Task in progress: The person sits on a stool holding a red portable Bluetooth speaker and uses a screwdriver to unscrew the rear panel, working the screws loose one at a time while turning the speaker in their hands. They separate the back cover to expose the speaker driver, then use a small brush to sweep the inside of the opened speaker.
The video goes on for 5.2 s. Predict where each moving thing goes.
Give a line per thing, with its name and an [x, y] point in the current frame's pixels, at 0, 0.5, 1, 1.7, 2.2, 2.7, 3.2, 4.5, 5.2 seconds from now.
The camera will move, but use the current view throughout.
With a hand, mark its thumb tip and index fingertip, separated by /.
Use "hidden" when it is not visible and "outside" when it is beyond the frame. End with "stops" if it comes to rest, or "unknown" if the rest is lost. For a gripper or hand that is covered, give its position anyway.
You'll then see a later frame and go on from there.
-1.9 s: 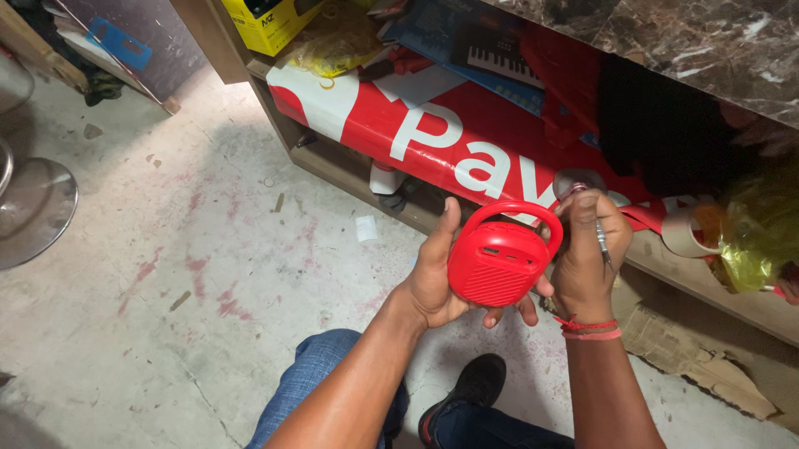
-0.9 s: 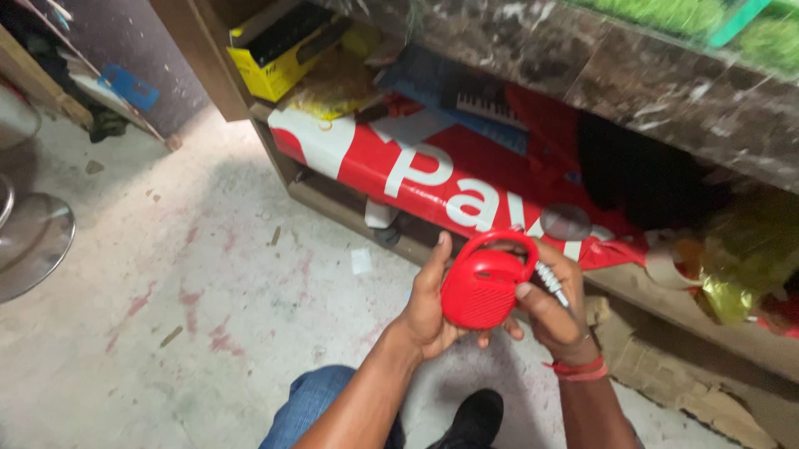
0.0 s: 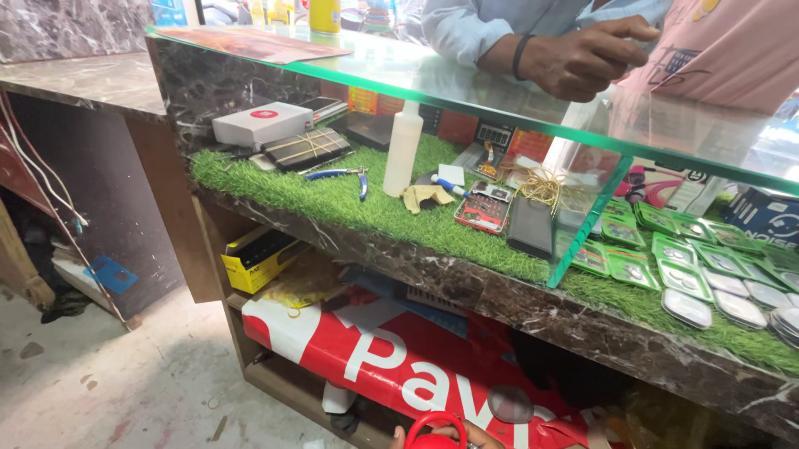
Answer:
red portable speaker: [436, 439] outside outside outside [404, 440] [403, 442] [404, 443] outside [428, 448]
silver screwdriver with pink cap: outside outside outside outside [508, 431] [504, 412] [521, 424] [491, 442] [488, 442]
left hand: [402, 391]/[442, 388] [396, 413]/[446, 411] [398, 419]/[460, 438] [394, 415]/[458, 435] [362, 413]/[422, 418] [358, 413]/[423, 417] [355, 412]/[429, 416] [405, 432]/[436, 436] [402, 426]/[434, 436]
right hand: [437, 427]/[419, 406] outside/[442, 422] [461, 446]/[459, 415] [460, 434]/[461, 403] [477, 429]/[501, 396] [494, 415]/[506, 385] [504, 424]/[576, 406] [454, 434]/[464, 409] [453, 432]/[461, 409]

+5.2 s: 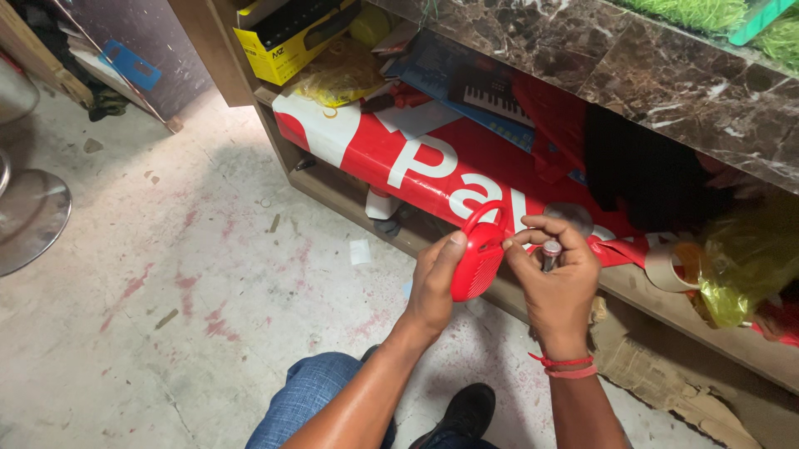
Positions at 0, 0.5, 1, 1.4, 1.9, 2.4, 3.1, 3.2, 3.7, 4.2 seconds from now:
red portable speaker: [479, 256] [456, 247] stops
silver screwdriver with pink cap: [549, 256] [535, 268] [562, 260] [560, 264] [558, 270] [571, 257] [576, 255] stops
left hand: [454, 232]/[486, 246] [421, 217]/[472, 231] stops
right hand: [510, 243]/[523, 222] [551, 251]/[551, 240] [594, 241]/[560, 249] [577, 231]/[568, 249] [561, 227]/[560, 236] [609, 221]/[582, 267] [625, 225]/[581, 267] [621, 227]/[581, 267] [613, 229]/[580, 267] [598, 229]/[583, 265]

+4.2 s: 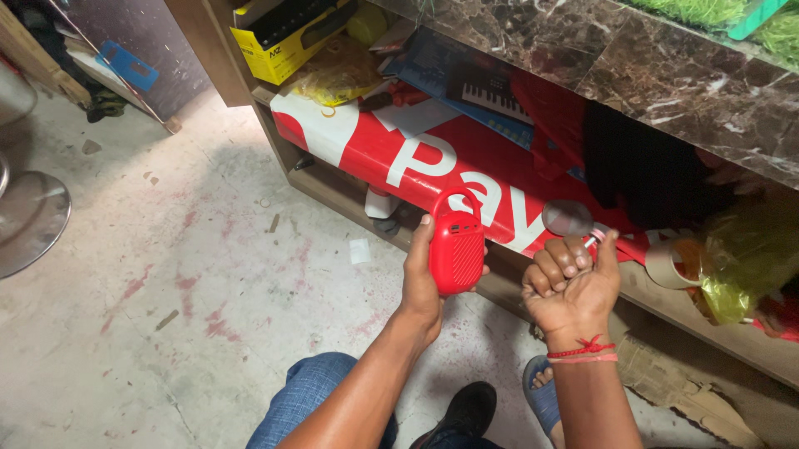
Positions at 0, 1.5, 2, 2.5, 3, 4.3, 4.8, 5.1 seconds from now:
silver screwdriver with pink cap: [579, 252] [487, 237] [486, 239] [486, 240] [486, 240] [559, 247] [577, 250] [581, 249]
left hand: [422, 216]/[473, 232] [412, 217]/[450, 225] [412, 217]/[451, 225] [412, 217]/[451, 226] [412, 218]/[448, 222] [434, 221]/[469, 238] stops
right hand: [598, 226]/[583, 263] [489, 251]/[487, 229] [488, 253]/[485, 233] [487, 253]/[484, 232] [486, 253]/[483, 232] [584, 221]/[556, 245] [603, 230]/[576, 254] [607, 232]/[580, 257]

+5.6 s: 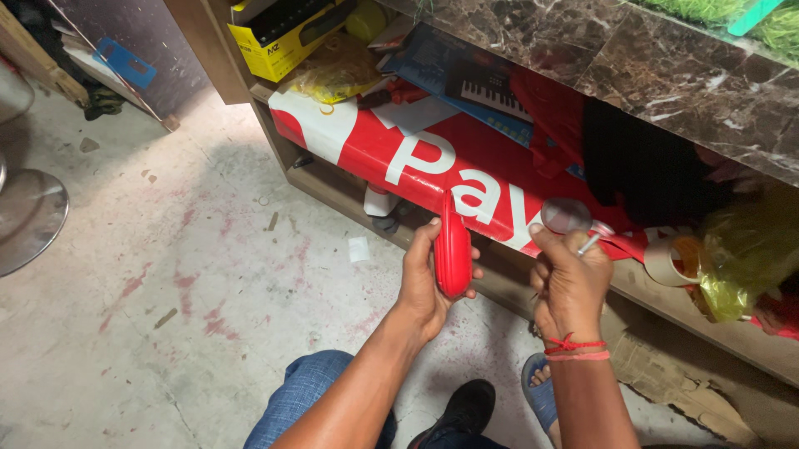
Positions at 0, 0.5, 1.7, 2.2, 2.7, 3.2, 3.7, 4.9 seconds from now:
red portable speaker: [452, 251] [452, 246] [448, 225] [448, 225] [449, 226] [457, 228] stops
silver screwdriver with pink cap: [583, 249] [512, 239] [481, 258] [479, 258] [480, 258] [550, 225] [555, 218] [542, 231]
left hand: [432, 220]/[463, 237] [446, 220]/[448, 224] [428, 232]/[432, 197] [429, 234]/[430, 198] [429, 235]/[430, 197] [434, 233]/[440, 202] [440, 234]/[452, 205] [432, 225]/[449, 211]
right hand: [537, 227]/[576, 261] [501, 248]/[496, 225] [485, 267]/[485, 253] [484, 268]/[484, 254] [486, 266]/[483, 250] [556, 230]/[556, 218] [555, 225]/[566, 213] [537, 234]/[550, 226]

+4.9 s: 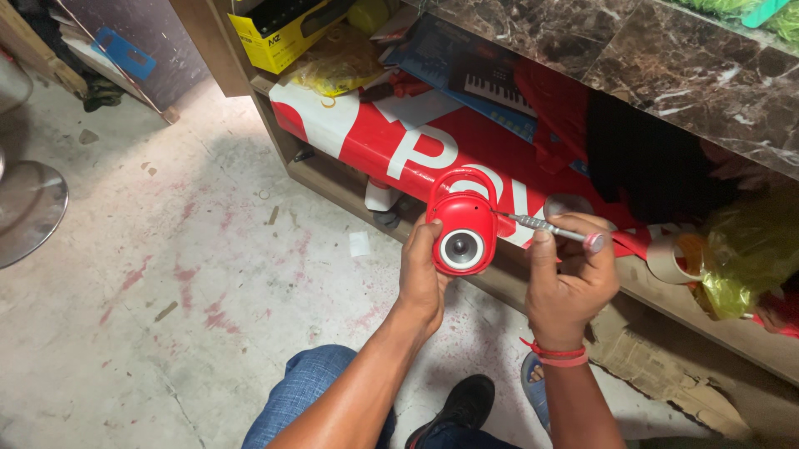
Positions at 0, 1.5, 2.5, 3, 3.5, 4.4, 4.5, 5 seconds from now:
red portable speaker: [463, 228] [456, 227] [473, 234] [476, 235] [476, 235] [470, 239] [471, 242] [476, 256]
silver screwdriver with pink cap: [546, 227] [520, 237] [502, 250] [509, 254] [512, 256] [502, 242] [502, 242] [502, 234]
left hand: [435, 220]/[452, 206] [429, 222]/[444, 205] [455, 229]/[466, 212] [461, 231]/[468, 213] [466, 236]/[469, 211] [461, 227]/[468, 216] [463, 226]/[470, 218] [463, 228]/[476, 230]
right hand: [541, 230]/[555, 223] [517, 238]/[514, 231] [499, 248]/[500, 240] [506, 247]/[506, 245] [509, 247]/[509, 246] [487, 241]/[489, 228] [488, 241]/[490, 228] [498, 238]/[529, 216]

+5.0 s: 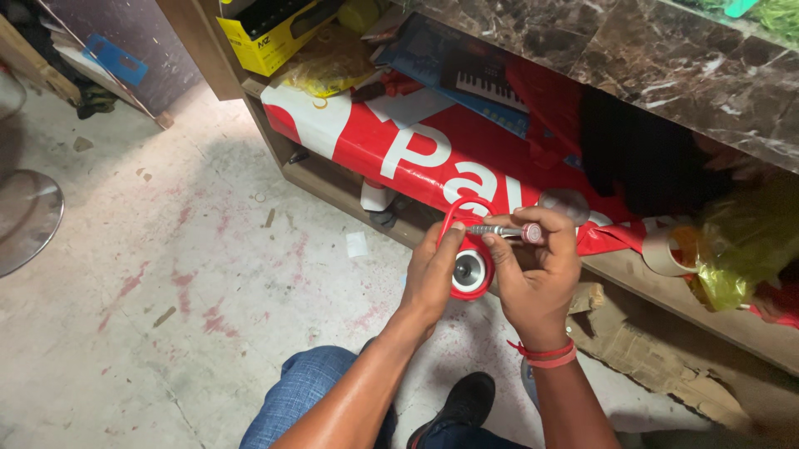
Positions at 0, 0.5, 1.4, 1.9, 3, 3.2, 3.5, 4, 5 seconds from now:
red portable speaker: [469, 253] [481, 265] [498, 270] [496, 269] [492, 270] [473, 252] [461, 241] [448, 236] [449, 237]
silver screwdriver with pink cap: [493, 231] [506, 227] [542, 216] [539, 216] [563, 216] [539, 218] [545, 217] [546, 222] [537, 219]
left hand: [455, 226]/[469, 227] [456, 230]/[491, 244] [483, 245]/[503, 220] [482, 243]/[503, 221] [472, 234]/[504, 219] [441, 216]/[489, 222] [415, 210]/[478, 216] [391, 210]/[464, 208] [401, 211]/[464, 210]
right hand: [490, 234]/[520, 212] [497, 234]/[526, 202] [534, 222]/[595, 189] [525, 228]/[587, 193] [526, 223]/[627, 199] [506, 230]/[603, 191] [511, 226]/[605, 190] [515, 232]/[597, 192] [503, 230]/[583, 188]

